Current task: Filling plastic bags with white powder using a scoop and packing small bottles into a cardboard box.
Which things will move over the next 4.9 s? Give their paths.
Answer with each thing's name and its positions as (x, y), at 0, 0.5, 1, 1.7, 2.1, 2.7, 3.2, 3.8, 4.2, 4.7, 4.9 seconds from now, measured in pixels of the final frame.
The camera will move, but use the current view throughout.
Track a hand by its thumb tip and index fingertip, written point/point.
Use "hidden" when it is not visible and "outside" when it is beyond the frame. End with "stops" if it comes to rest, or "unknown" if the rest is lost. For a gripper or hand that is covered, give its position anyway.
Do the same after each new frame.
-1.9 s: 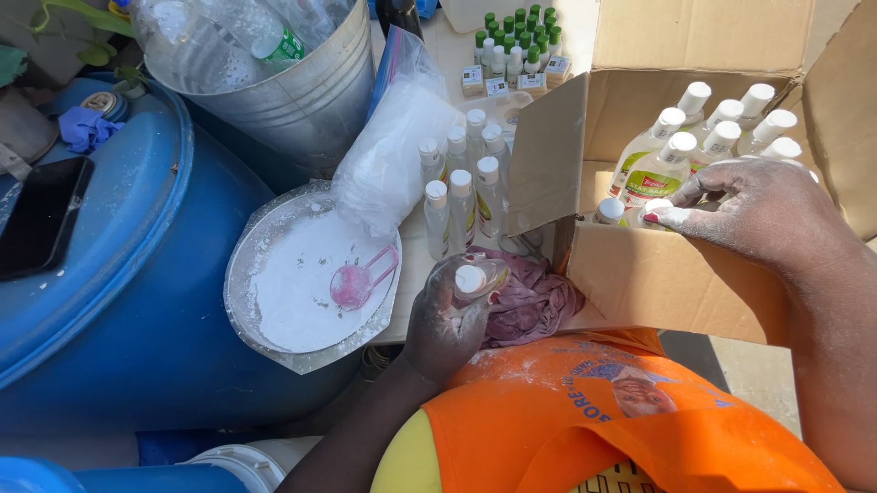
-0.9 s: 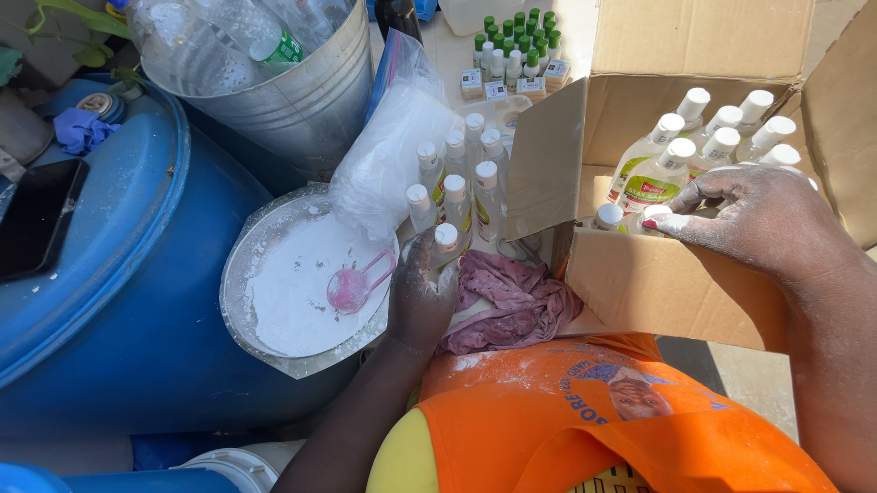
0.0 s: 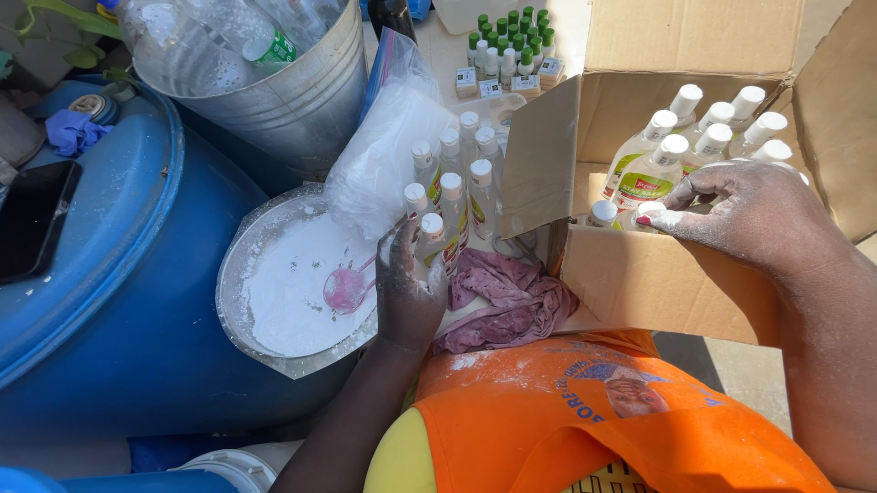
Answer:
clear bottle with white cap and green label: (641, 219) (641, 219) (641, 219) (649, 220) (667, 198) (559, 131) (529, 177) stops
left hand: (441, 256)/(415, 221) (460, 271)/(443, 247) (543, 273)/(545, 223) (547, 279)/(557, 233) stops
right hand: (652, 221)/(671, 217) (655, 219)/(677, 218) (653, 220)/(668, 215) (653, 220)/(661, 215) (720, 178)/(707, 154) (587, 71)/(588, 62) (527, 137)/(532, 120) (533, 142)/(534, 129) (641, 106)/(659, 87) (670, 142)/(655, 118) (666, 140)/(664, 122)

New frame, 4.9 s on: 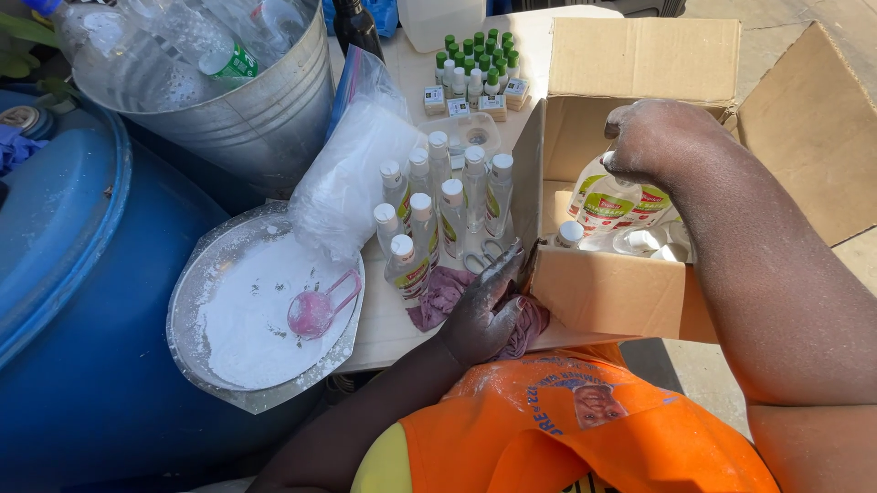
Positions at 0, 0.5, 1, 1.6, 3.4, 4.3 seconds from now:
clear bottle with white cap and green label: (608, 203) (598, 190) (633, 109) (408, 331) (374, 315) (374, 315)
pink cloth rag: (444, 299) (444, 299) (444, 299) (444, 299) (805, 244) (499, 345)
left hand: (517, 298)/(522, 251) (522, 297)/(522, 249) (485, 310)/(496, 276) (435, 341)/(429, 293) (344, 321)/(331, 295) (474, 300)/(494, 299)
right hand: (623, 163)/(621, 145) (614, 164)/(613, 154) (653, 77)/(673, 74) (442, 326)/(388, 302) (808, 185)/(778, 195) (556, 333)/(551, 317)

